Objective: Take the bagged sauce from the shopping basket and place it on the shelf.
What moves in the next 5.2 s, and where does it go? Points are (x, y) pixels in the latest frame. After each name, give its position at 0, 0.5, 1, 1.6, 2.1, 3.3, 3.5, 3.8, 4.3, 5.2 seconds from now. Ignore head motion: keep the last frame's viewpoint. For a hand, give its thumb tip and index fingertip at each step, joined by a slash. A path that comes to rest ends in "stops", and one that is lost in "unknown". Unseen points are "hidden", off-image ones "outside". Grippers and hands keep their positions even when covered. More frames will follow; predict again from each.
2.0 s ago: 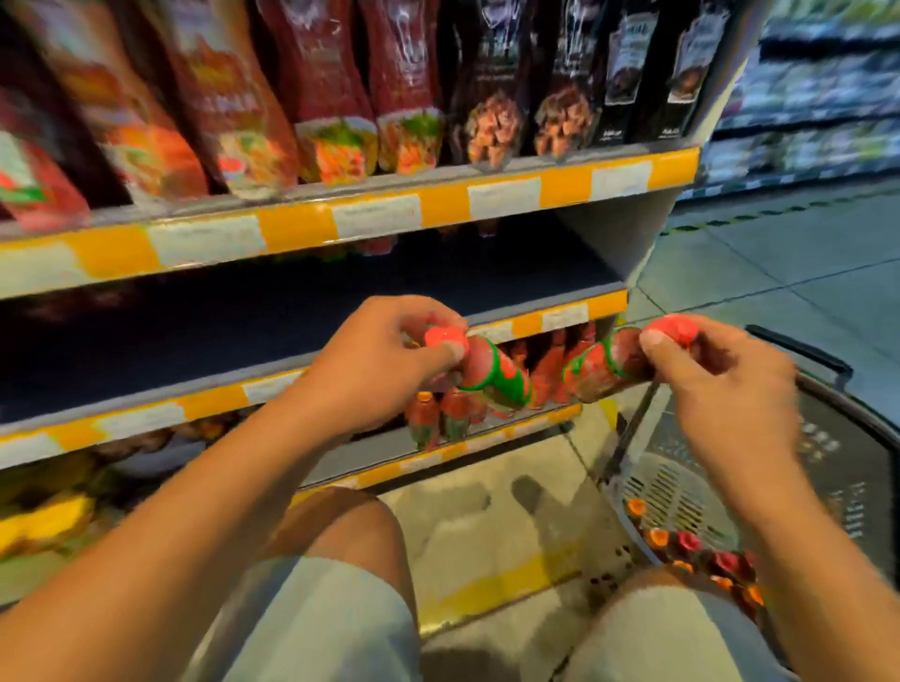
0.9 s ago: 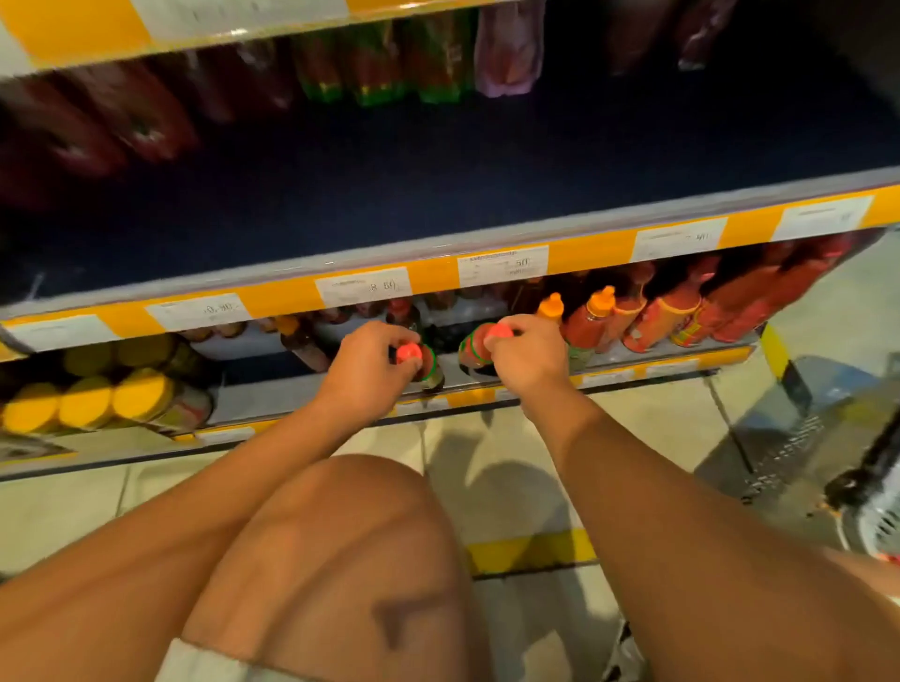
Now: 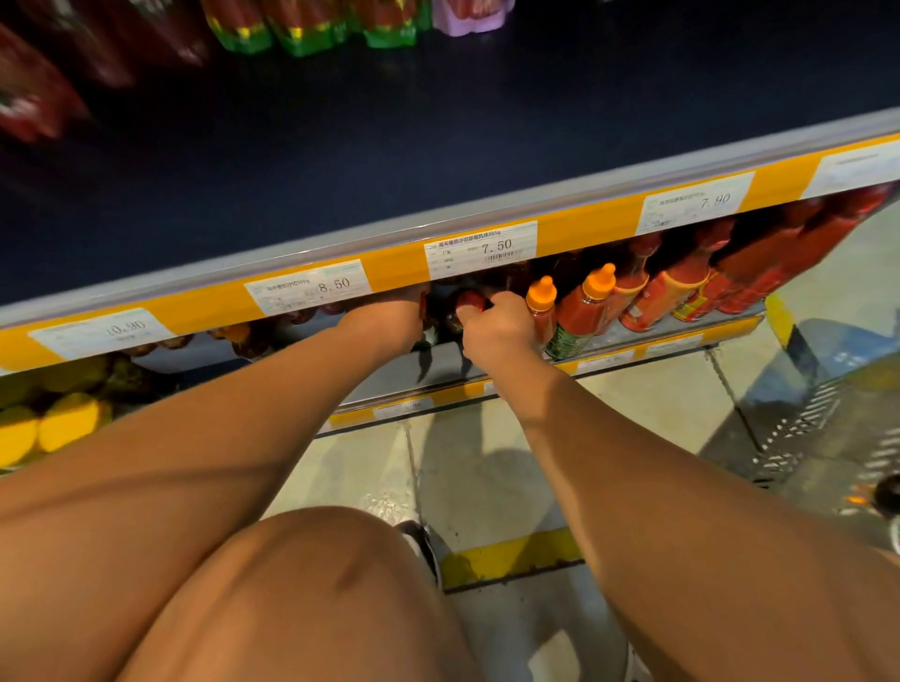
right hand: (458, 299)/(475, 303) (460, 324)/(463, 320) (457, 341)/(475, 318) (467, 374)/(471, 353) (605, 441)/(583, 385) outside outside outside outside outside

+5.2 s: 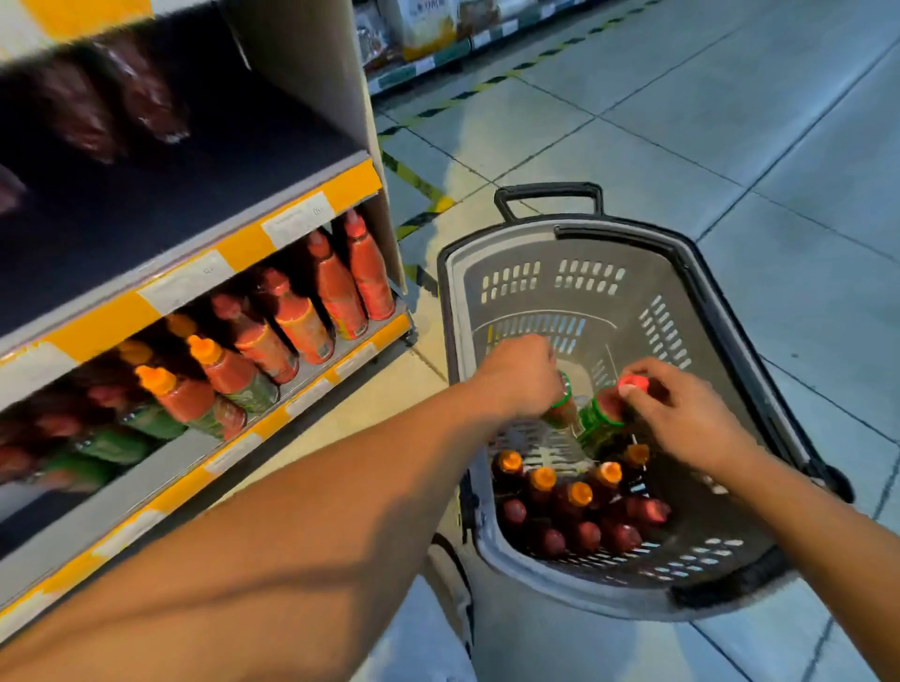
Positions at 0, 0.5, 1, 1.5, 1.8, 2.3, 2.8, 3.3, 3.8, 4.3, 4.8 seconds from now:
red-capped sauce bottle with green label: (558, 404) (193, 294) outside (0, 546) (47, 499) (103, 468) (115, 462) stops
red-capped sauce bottle with green label: (606, 415) (405, 286) (40, 455) (114, 461) (120, 444) (144, 441) (147, 442) (147, 441) (156, 438) stops
left hand: (548, 368)/(543, 380) (55, 267)/(96, 278) outside outside (2, 491)/(10, 496) (63, 450)/(74, 463) (89, 453)/(93, 453) (86, 449)/(81, 444) (59, 498)/(65, 509) (425, 332)/(417, 356) (634, 415)/(616, 424)
right hand: (621, 389)/(618, 386) (427, 226)/(420, 233) outside (80, 446)/(83, 440) (90, 435)/(93, 426) (111, 431)/(115, 430) (109, 426)/(119, 423) (119, 446)/(128, 410) (44, 443)/(44, 444) (588, 378)/(582, 390) (657, 434)/(654, 433)

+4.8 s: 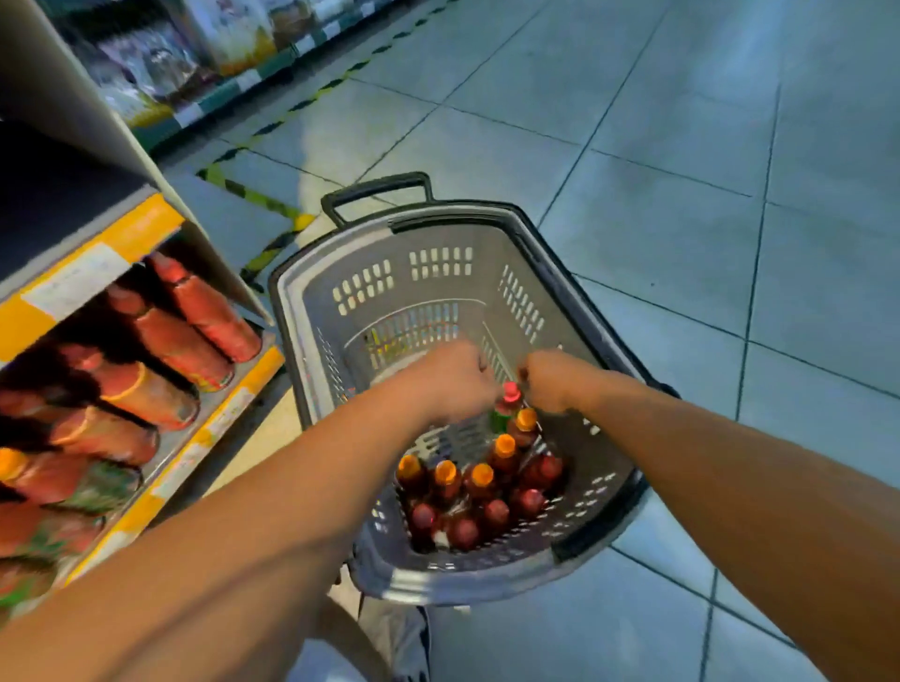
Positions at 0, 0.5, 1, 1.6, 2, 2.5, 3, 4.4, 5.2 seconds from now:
orange-capped sauce bottle: (503, 460) hidden hidden hidden hidden (411, 381) hidden outside outside
red-capped sauce bottle with green label: (506, 406) (497, 406) (498, 408) (500, 407) (491, 390) (469, 277) (39, 344) outside outside
left hand: (489, 390)/(478, 403) (507, 459)/(508, 440) (506, 453)/(516, 442) (511, 468)/(522, 432) (527, 438)/(525, 432) (414, 359)/(411, 344) unknown
right hand: (531, 397)/(530, 396) (511, 413)/(502, 394) (507, 411)/(500, 407) (515, 401)/(502, 405) (502, 370)/(492, 378) (496, 246)/(486, 246) (72, 249)/(38, 276) outside outside

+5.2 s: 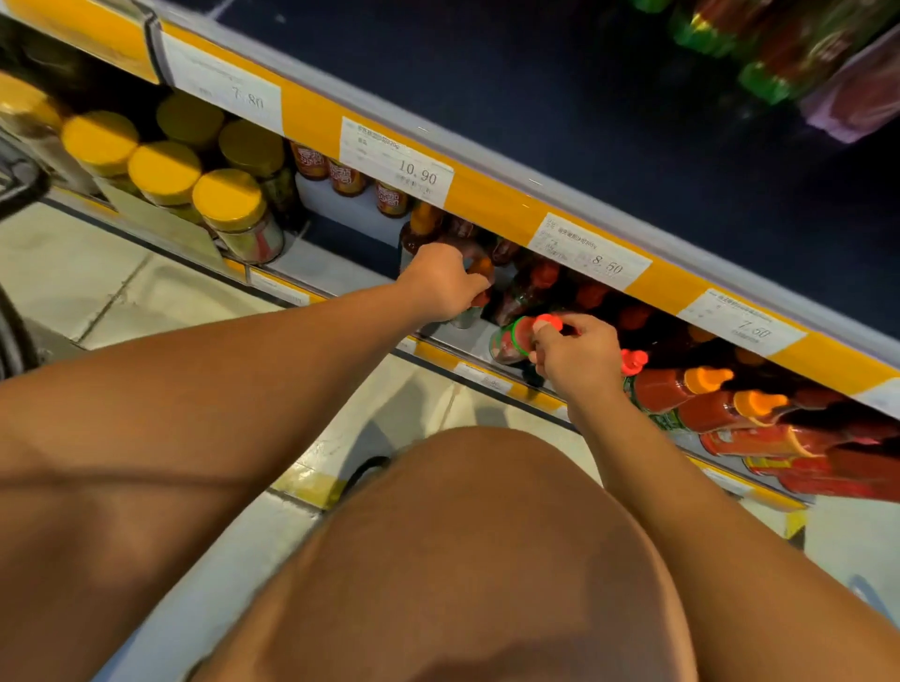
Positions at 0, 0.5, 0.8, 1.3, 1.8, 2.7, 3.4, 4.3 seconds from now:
orange-capped sauce bottle: (474, 281) (489, 291) (498, 273) stops
left hand: (485, 276)/(463, 286) (508, 248)/(502, 238) (497, 259)/(499, 249) (507, 350)/(501, 358) outside outside outside outside
right hand: (538, 316)/(534, 323) (541, 342)/(544, 336) (549, 345)/(567, 311) (635, 431)/(625, 414) outside outside outside outside

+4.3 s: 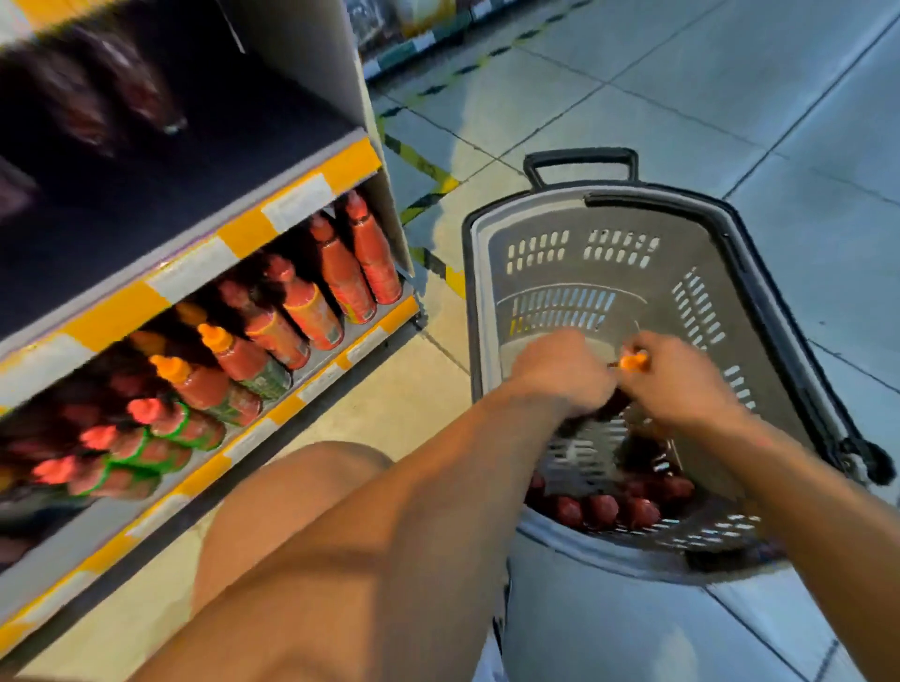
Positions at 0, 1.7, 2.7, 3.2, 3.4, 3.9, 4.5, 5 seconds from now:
orange-capped sauce bottle: (574, 415) outside hidden hidden hidden (0, 508) stops
orange-capped sauce bottle: (623, 382) outside (47, 521) (43, 518) stops
left hand: (596, 373)/(581, 365) outside unknown
right hand: (612, 373)/(629, 372) outside outside (3, 521)/(1, 527) (9, 521)/outside (113, 491)/(89, 493) (365, 330)/(352, 309) (664, 394)/(656, 384)

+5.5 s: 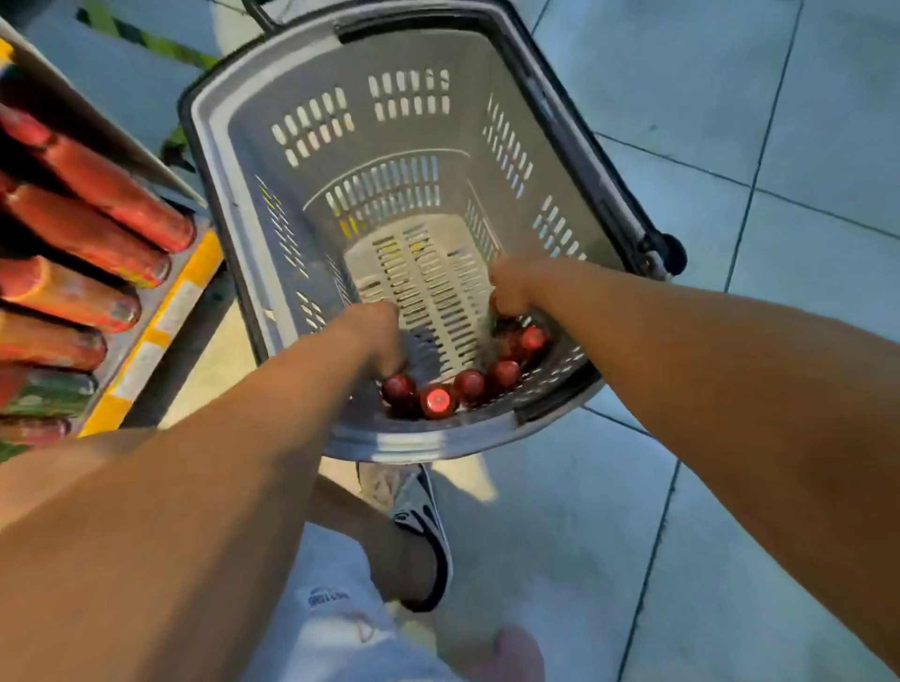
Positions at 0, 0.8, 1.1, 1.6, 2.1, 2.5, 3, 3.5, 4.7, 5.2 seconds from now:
orange-capped sauce bottle: hidden hidden (399, 337) (307, 300) outside hidden outside outside outside outside
orange-capped sauce bottle: (501, 312) (492, 316) (476, 319) (439, 275) (166, 275) outside outside outside outside outside
left hand: (396, 348)/(389, 325) (395, 352)/(392, 344) (397, 326)/(402, 318) (301, 283)/(290, 279) outside unknown
right hand: (500, 309)/(502, 297) (500, 316)/(495, 313) (487, 307)/(477, 311) (440, 271)/(439, 265) (141, 277)/(124, 264) outside outside outside outside outside

